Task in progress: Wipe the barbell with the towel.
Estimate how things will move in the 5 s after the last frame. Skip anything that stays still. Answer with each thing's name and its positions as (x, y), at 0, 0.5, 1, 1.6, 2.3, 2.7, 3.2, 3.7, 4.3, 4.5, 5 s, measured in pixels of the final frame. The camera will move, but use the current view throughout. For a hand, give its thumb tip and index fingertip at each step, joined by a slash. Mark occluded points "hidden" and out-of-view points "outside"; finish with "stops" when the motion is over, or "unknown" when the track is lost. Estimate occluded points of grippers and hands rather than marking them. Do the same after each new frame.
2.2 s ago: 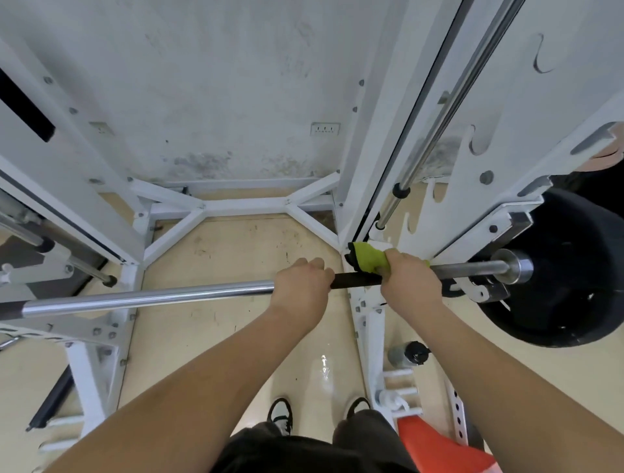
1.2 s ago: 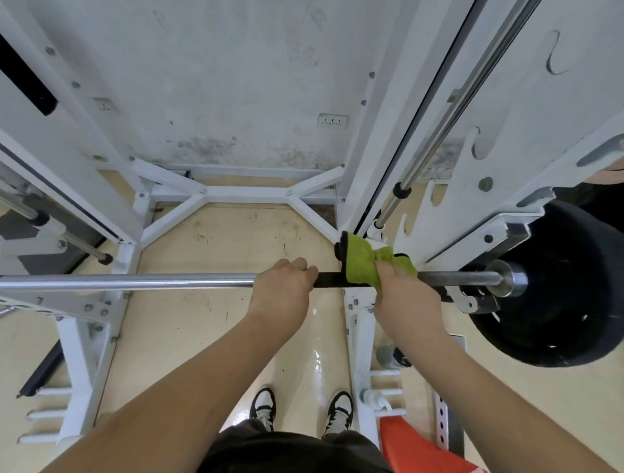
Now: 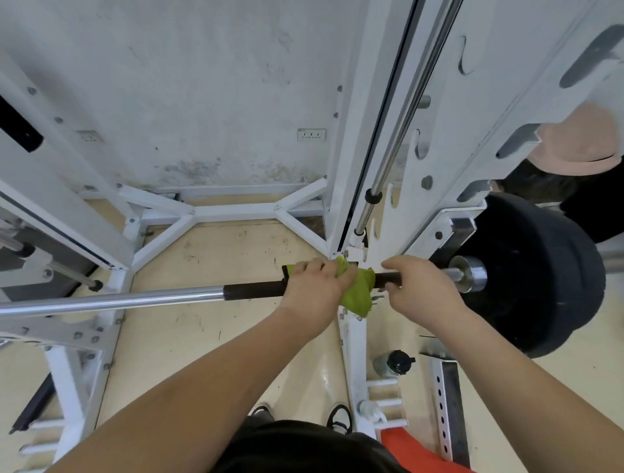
green towel with black trim: (349, 285) (350, 280) (290, 285) (270, 279) (322, 299) (312, 299) (306, 299) (303, 300) (283, 283) (307, 280) (375, 295)
left hand: (324, 293)/(345, 261) (331, 286)/(338, 271) (263, 298)/(275, 278) (273, 310)/(277, 283) (334, 302)/(325, 285) (318, 300)/(311, 284) (337, 296)/(332, 291) (299, 294)/(299, 300) (272, 305)/(269, 275) (297, 311)/(298, 285) (347, 317)/(354, 292)
right hand: (392, 282)/(384, 270) (376, 288)/(377, 278) (359, 280)/(361, 276) (359, 284)/(361, 281) (376, 280)/(373, 281) (380, 282)/(377, 277) (372, 278)/(359, 275) (368, 268)/(357, 264) (368, 276)/(365, 285) (376, 279)/(369, 279) (389, 275)/(371, 267)

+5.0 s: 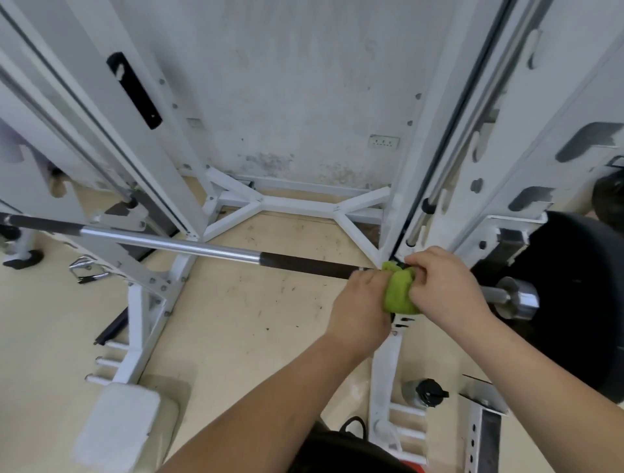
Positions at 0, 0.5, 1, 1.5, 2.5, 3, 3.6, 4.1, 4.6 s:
green towel with black trim: (398, 291) (293, 262) (162, 269) outside (30, 216) (32, 214) (61, 217) (13, 211) (20, 212)
left hand: (365, 305)/(377, 283) (287, 288)/(286, 262) (145, 268)/(142, 264) outside (7, 233)/(19, 210) (19, 239)/(36, 216) (37, 232)/(46, 210) outside/(6, 208) (19, 234)/(20, 212)
right hand: (417, 274)/(401, 263) (330, 263)/(321, 257) (198, 240)/(195, 233) (74, 215)/(83, 211) (69, 227)/(61, 229) (64, 228)/(64, 222) (96, 209)/(94, 212) (67, 220)/(67, 223) (69, 226)/(62, 228)

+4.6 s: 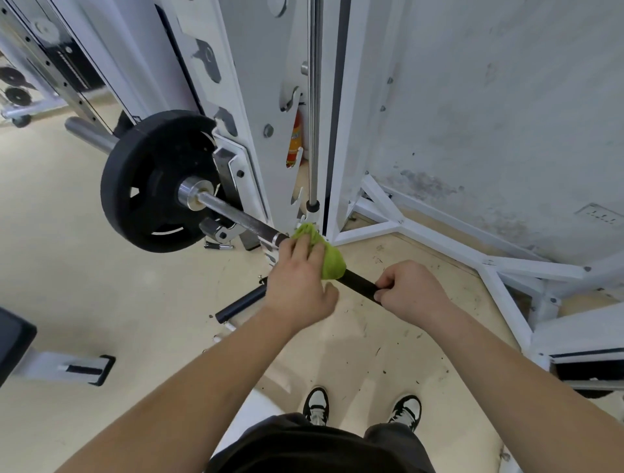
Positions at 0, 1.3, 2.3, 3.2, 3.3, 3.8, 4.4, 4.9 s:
green towel with black trim: (323, 254) (388, 319) (310, 277) (304, 240) (315, 215) (388, 273) (396, 277) (266, 222)
left hand: (322, 283)/(319, 251) (376, 349)/(385, 329) (298, 269)/(300, 261) (315, 240)/(311, 232) (324, 232)/(313, 222) (379, 271)/(368, 269) (395, 285)/(388, 277) (255, 224)/(251, 231)
right hand: (381, 294)/(373, 294) (411, 283)/(405, 292) (357, 279)/(355, 290) (387, 280)/(393, 298) (385, 282)/(386, 299) (427, 273)/(433, 286) (427, 280)/(429, 288) (339, 248)/(337, 253)

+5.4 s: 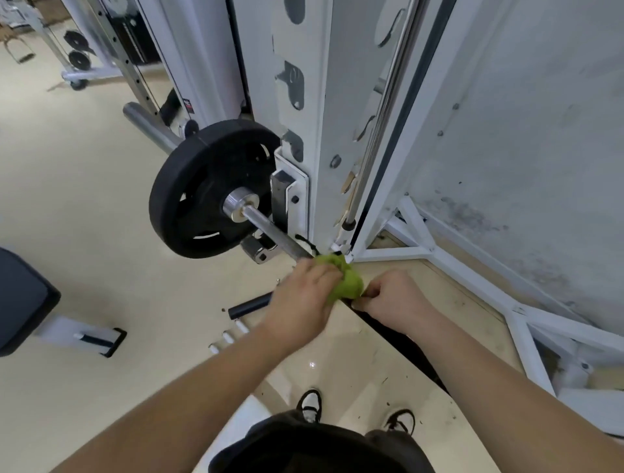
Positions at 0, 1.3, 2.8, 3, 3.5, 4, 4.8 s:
green towel with black trim: (340, 276) (289, 293) (298, 247) (330, 254) (345, 265) (339, 264) (272, 228)
left hand: (319, 288)/(329, 269) (271, 289)/(273, 294) (309, 260)/(309, 246) (332, 272)/(332, 264) (341, 281)/(347, 264) (331, 268)/(328, 259) (265, 244)/(268, 230)
right hand: (355, 304)/(366, 314) (345, 296)/(351, 299) (340, 292)/(345, 294) (341, 294)/(349, 301) (345, 293)/(356, 303) (345, 292)/(354, 299) (320, 270)/(329, 275)

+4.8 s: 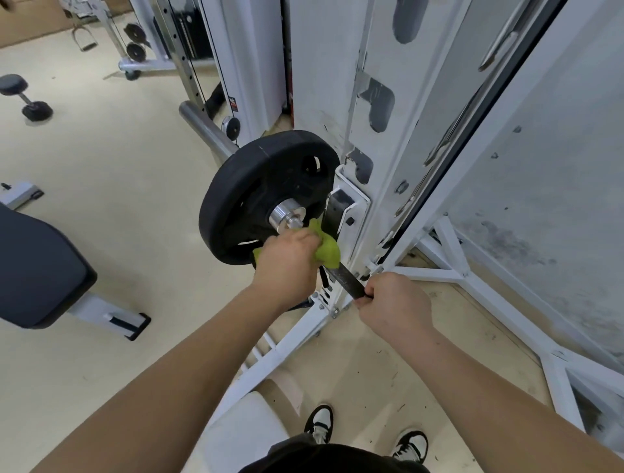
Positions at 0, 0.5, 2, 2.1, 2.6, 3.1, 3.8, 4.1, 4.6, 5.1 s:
green towel with black trim: (320, 247) (324, 260) (313, 236) (321, 243) (330, 320) (334, 299) (358, 338) (373, 276) (391, 288) (397, 301)
left hand: (311, 263)/(315, 249) (313, 280)/(319, 276) (306, 243)/(299, 233) (315, 257)/(308, 244) (322, 299)/(325, 300) (326, 285)/(331, 277) (350, 306)/(356, 308) (376, 287)/(374, 272) (394, 297)/(382, 286) (404, 314)/(396, 301)
right hand: (367, 299)/(376, 305) (367, 300)/(378, 305) (372, 314)/(380, 316) (376, 315)/(379, 321) (379, 316)/(384, 321) (379, 317)/(388, 321) (397, 317)/(395, 327) (425, 337)/(428, 349) (470, 356)/(467, 355) (483, 378)/(481, 396)

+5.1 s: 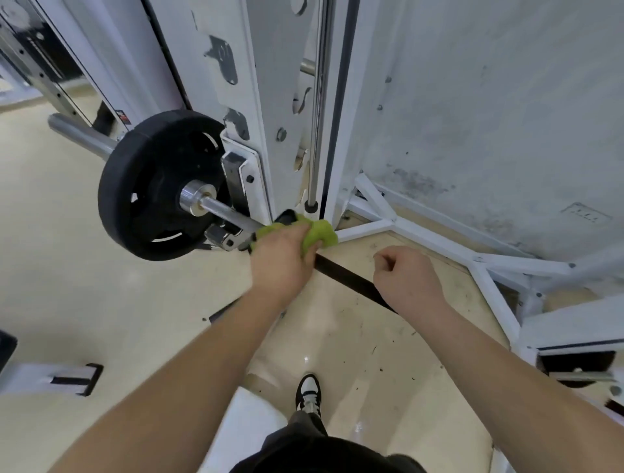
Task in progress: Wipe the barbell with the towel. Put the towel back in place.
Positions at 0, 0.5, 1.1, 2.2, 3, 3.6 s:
green towel with black trim: (310, 234) (371, 378) outside (253, 437) (266, 438) (250, 452)
left hand: (317, 241)/(310, 235) (376, 354)/(382, 353) outside/(350, 464) (256, 435)/(262, 418) (257, 441)/(259, 438) (245, 435)/(247, 429)
right hand: (388, 267)/(387, 280) (409, 376)/(396, 396) (380, 469)/(379, 472) (258, 441)/(261, 426) (279, 417)/(279, 428) (251, 438)/(254, 434)

